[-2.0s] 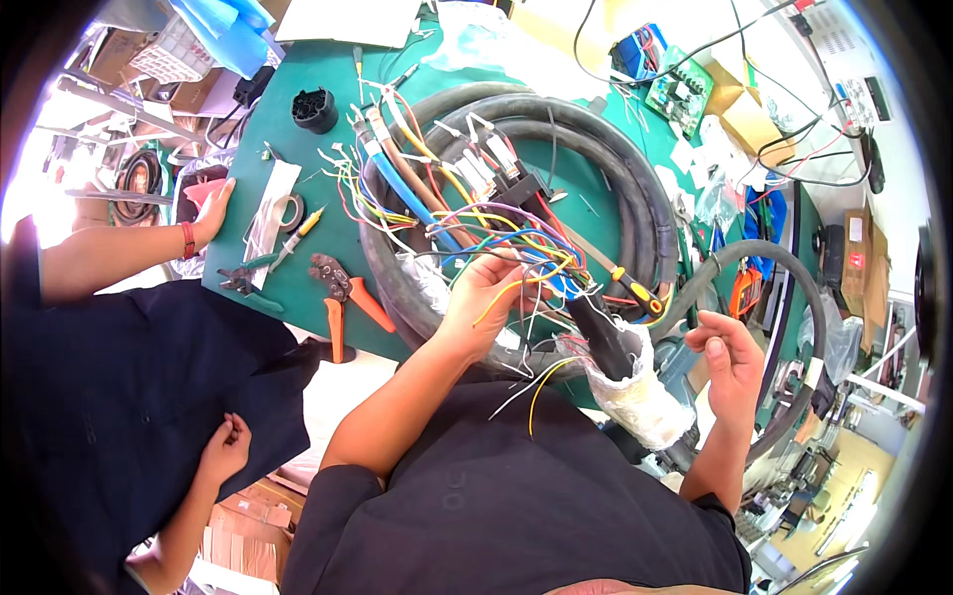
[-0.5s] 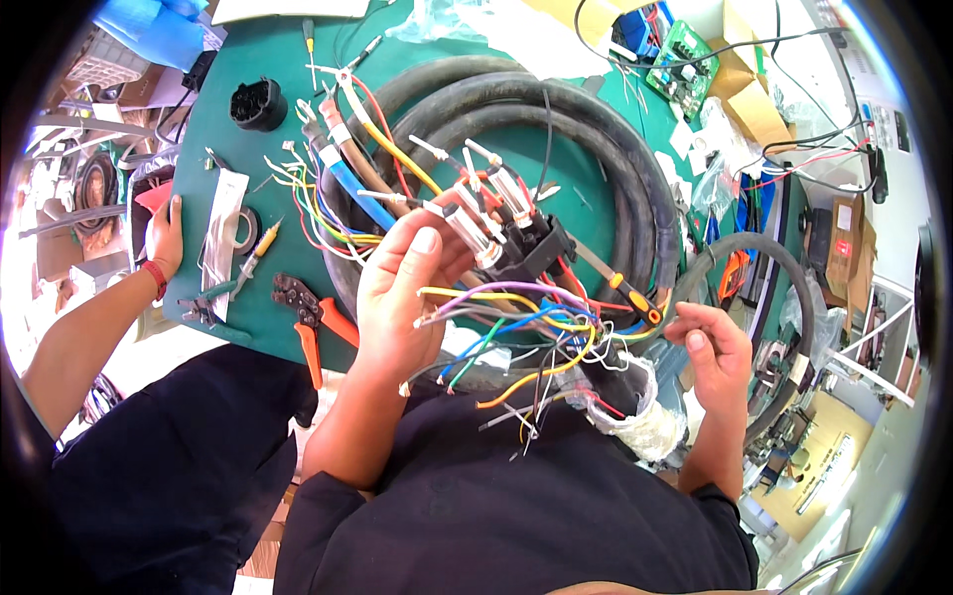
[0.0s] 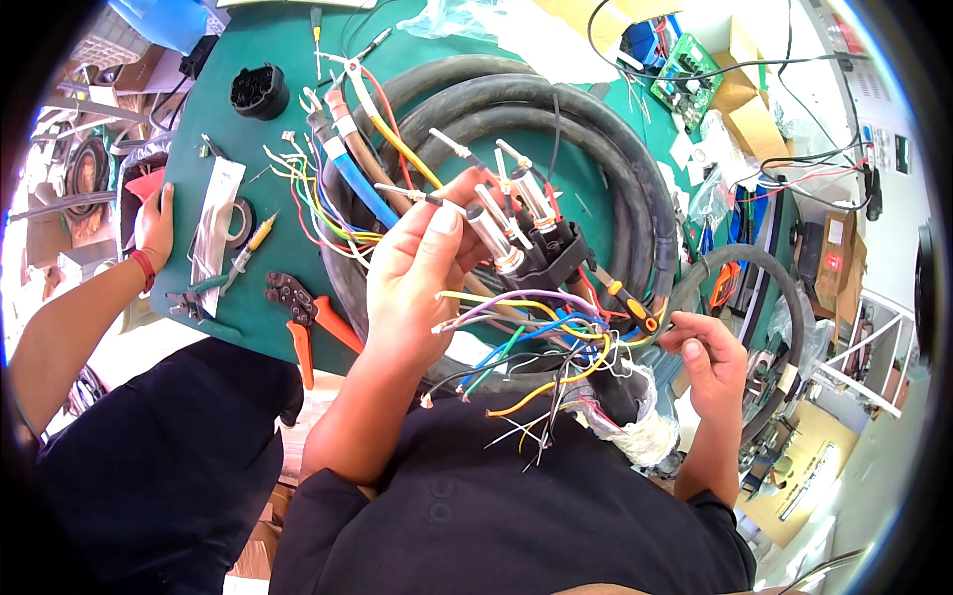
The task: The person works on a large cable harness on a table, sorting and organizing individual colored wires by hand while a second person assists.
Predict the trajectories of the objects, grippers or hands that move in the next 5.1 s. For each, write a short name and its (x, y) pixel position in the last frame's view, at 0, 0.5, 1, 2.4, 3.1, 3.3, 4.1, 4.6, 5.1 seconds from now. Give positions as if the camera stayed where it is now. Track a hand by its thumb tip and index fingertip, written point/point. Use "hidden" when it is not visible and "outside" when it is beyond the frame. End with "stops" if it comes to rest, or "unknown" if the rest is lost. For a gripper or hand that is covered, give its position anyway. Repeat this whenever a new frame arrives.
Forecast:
black cable harness with colored wires and connector: (573, 320) (571, 319) (568, 318) (571, 325) (571, 325) (571, 325) (571, 321) (563, 301) (580, 323)
left hand: (446, 208)/(474, 171) (433, 208)/(447, 195) (406, 202)/(430, 196) (370, 245)/(393, 240) (381, 356)/(419, 364) (419, 366)/(443, 342) (505, 362)/(500, 278) (527, 384)/(557, 315) (571, 345)/(618, 325)
right hand: (687, 342)/(675, 319) (689, 354)/(679, 327) (690, 353)/(678, 327) (697, 362)/(685, 333) (697, 430)/(693, 405) (695, 441)/(692, 416) (620, 382)/(648, 332) (631, 322)/(615, 305) (669, 378)/(644, 347)

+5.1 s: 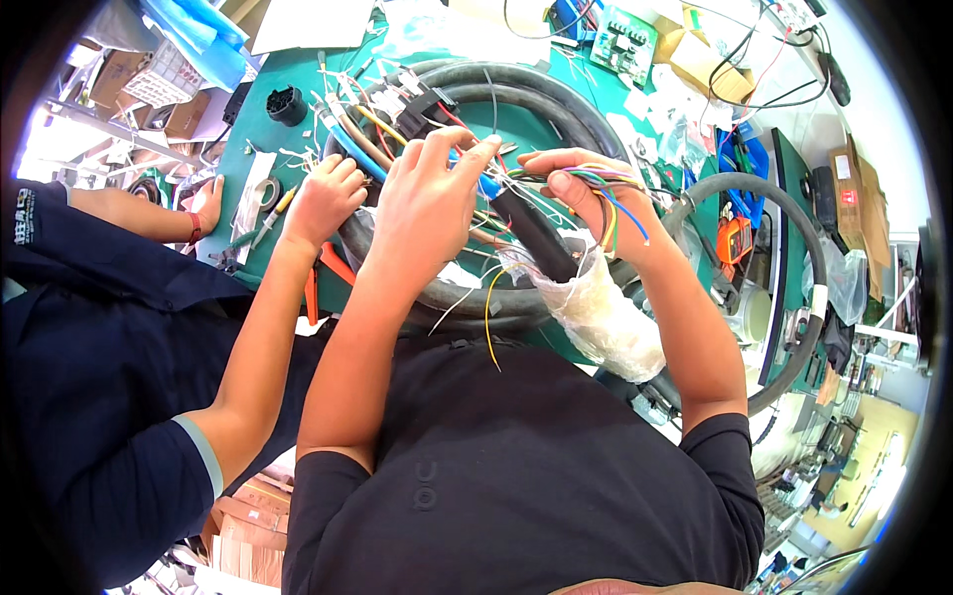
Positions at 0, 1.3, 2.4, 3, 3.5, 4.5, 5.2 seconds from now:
left hand: (470, 182)/(494, 148) (393, 135)/(421, 138) (373, 265)/(396, 239) (486, 271)/(500, 259) (475, 270)/(480, 256) (389, 210)/(407, 202) (290, 180)/(334, 158)
right hand: (556, 177)/(531, 167) (578, 157)/(543, 162) (577, 158)/(543, 159) (515, 192)/(508, 170) (489, 176)/(473, 158) (498, 175)/(503, 155) (486, 122)/(482, 111)

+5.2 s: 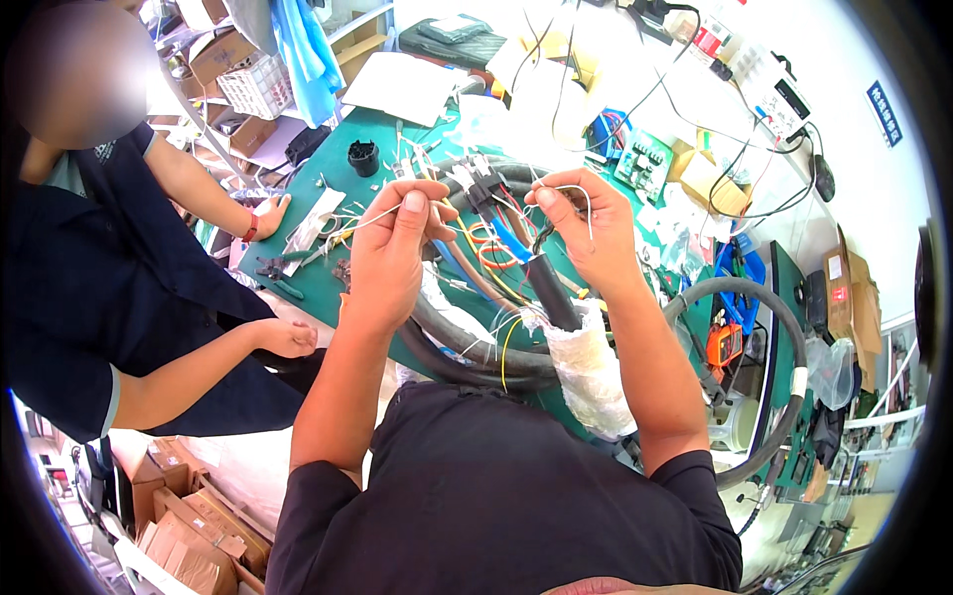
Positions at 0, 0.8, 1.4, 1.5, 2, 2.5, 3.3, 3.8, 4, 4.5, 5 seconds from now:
black cable harness with colored wires and connector: (524, 253) (525, 279) (511, 265) (511, 264) (514, 257) (516, 252) (530, 253) (536, 257) (532, 262) (521, 250) (521, 252)
left hand: (415, 193)/(443, 191) (509, 251)/(502, 225) (466, 220)/(468, 217) (462, 216)/(461, 220) (448, 198)/(447, 208) (440, 187)/(439, 201) (363, 156)/(371, 173) (449, 182)/(487, 172) (495, 190)/(527, 175) (330, 258)/(359, 239) (369, 295)/(377, 293)
right hand: (540, 194)/(537, 188) (507, 247)/(510, 239) (494, 254)/(498, 245) (496, 254)/(499, 247) (503, 249)/(506, 244) (498, 251)/(498, 235) (512, 207)/(503, 212) (496, 239)/(500, 220) (509, 234)/(511, 221) (606, 197)/(601, 179) (583, 252)/(588, 211)

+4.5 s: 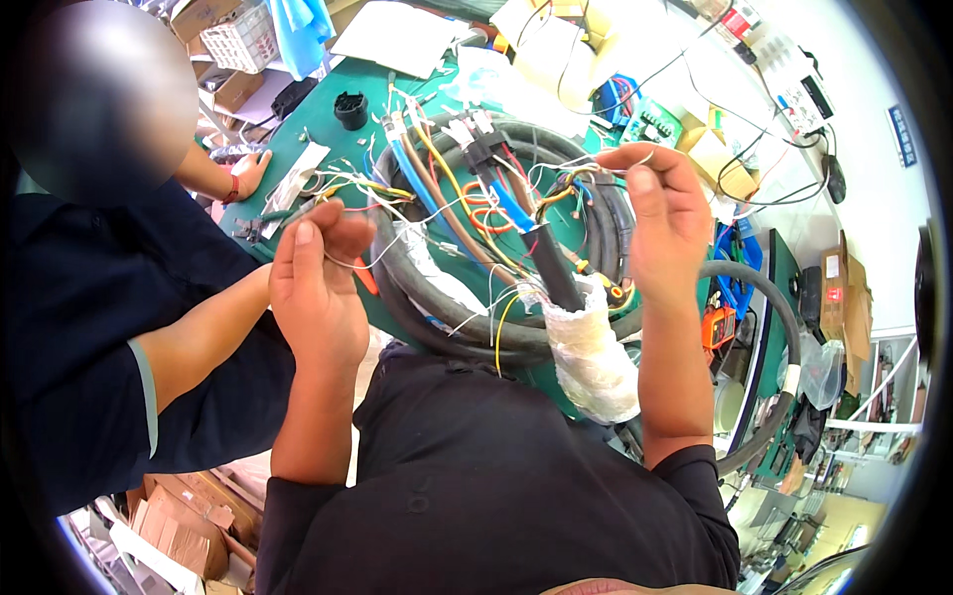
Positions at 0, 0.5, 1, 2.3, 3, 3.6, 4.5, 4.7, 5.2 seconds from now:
left hand: (302, 228)/(336, 205) (351, 261)/(360, 257) (383, 176)/(379, 185) (372, 190)/(367, 164) (397, 204)/(382, 183) (379, 224)/(369, 209) (377, 197)/(354, 200) (394, 179)/(386, 186) (375, 170)/(372, 166)
right hand: (633, 172)/(627, 150) (603, 234)/(610, 185) (648, 272)/(640, 251) (546, 305)/(534, 297) (521, 316)/(510, 312) (525, 321)/(516, 318) (510, 327)/(503, 323) (490, 321)/(484, 317) (490, 314)/(486, 310)

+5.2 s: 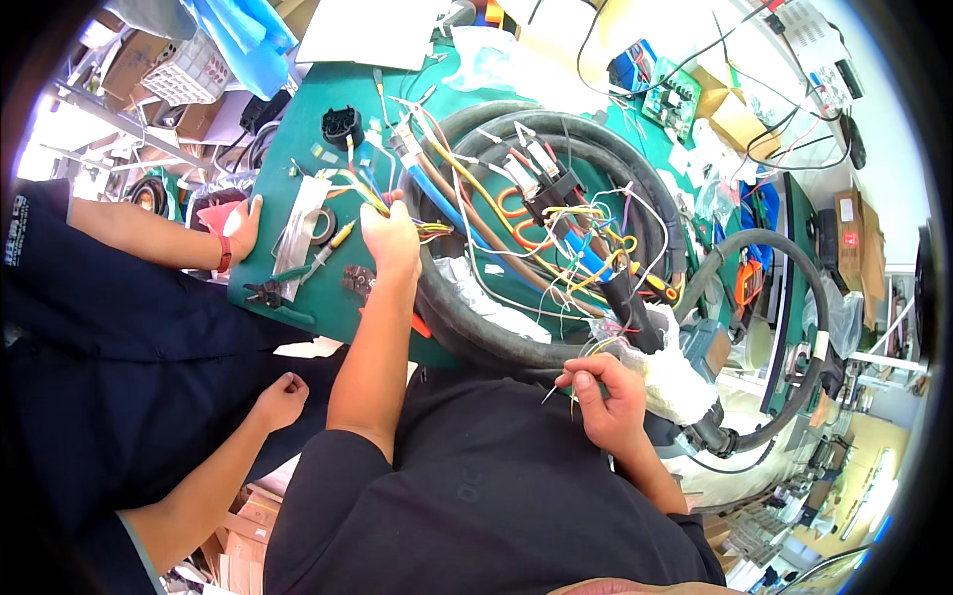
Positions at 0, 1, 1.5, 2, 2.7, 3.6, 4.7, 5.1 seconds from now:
bundle of thin yellow, white and red wires: (380, 205) (388, 242) (392, 241) (396, 251) (395, 249) (383, 232) stops
left hand: (394, 199)/(390, 194) (396, 230)/(408, 242) (397, 228)/(407, 233) (404, 238)/(418, 246) (404, 235)/(420, 243) (397, 224)/(411, 231) (402, 223)/(419, 232) (404, 225)/(421, 234)
right hand: (578, 373)/(572, 367) (597, 396)/(589, 385) (807, 403)/(747, 447) (658, 396)/(675, 416) (769, 383)/(727, 398) (426, 417)/(486, 293) (429, 424)/(523, 330) (429, 431)/(528, 344)

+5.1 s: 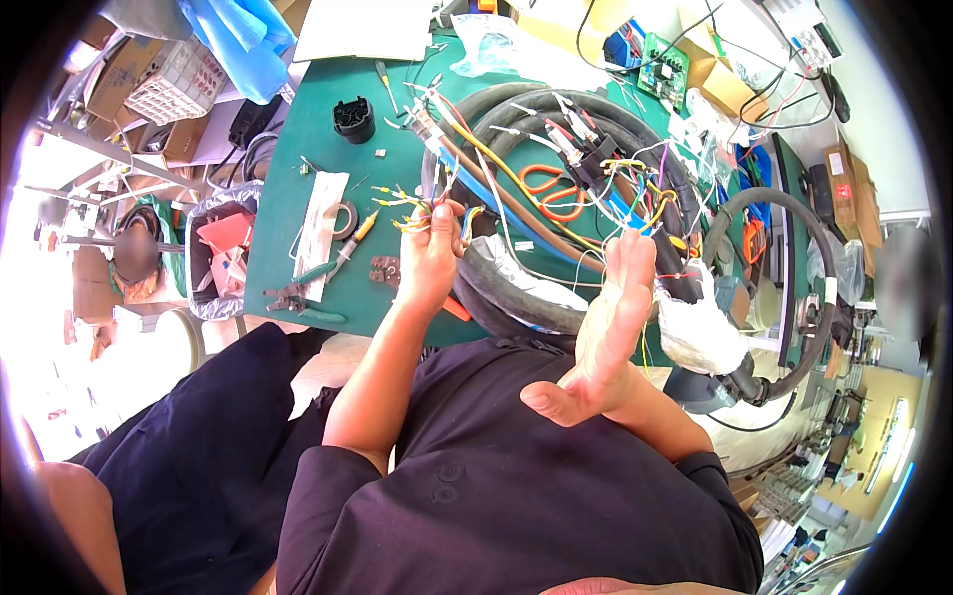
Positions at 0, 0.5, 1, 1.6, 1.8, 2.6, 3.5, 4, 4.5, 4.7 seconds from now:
bundle of thin yellow, white and red wires: (426, 210) (429, 212) (429, 212) (426, 212) (426, 212) (407, 211) (437, 219) (451, 224) (468, 204) (456, 198)
left hand: (443, 205)/(459, 213) (444, 204)/(459, 215) (445, 203)/(460, 212) (444, 205)/(459, 216) (445, 205)/(460, 216) (428, 206)/(427, 182) (458, 229)/(461, 209) (468, 230)/(478, 217) (482, 214)/(496, 213) (472, 205)/(485, 203)
right hand: (524, 397)/(632, 280) (528, 396)/(653, 279) (567, 428)/(594, 416) (506, 408)/(627, 240) (534, 407)/(662, 246) (430, 245)/(433, 208) (451, 240)/(450, 235) (455, 244)/(459, 242) (468, 233)/(469, 221) (459, 230)/(461, 224)

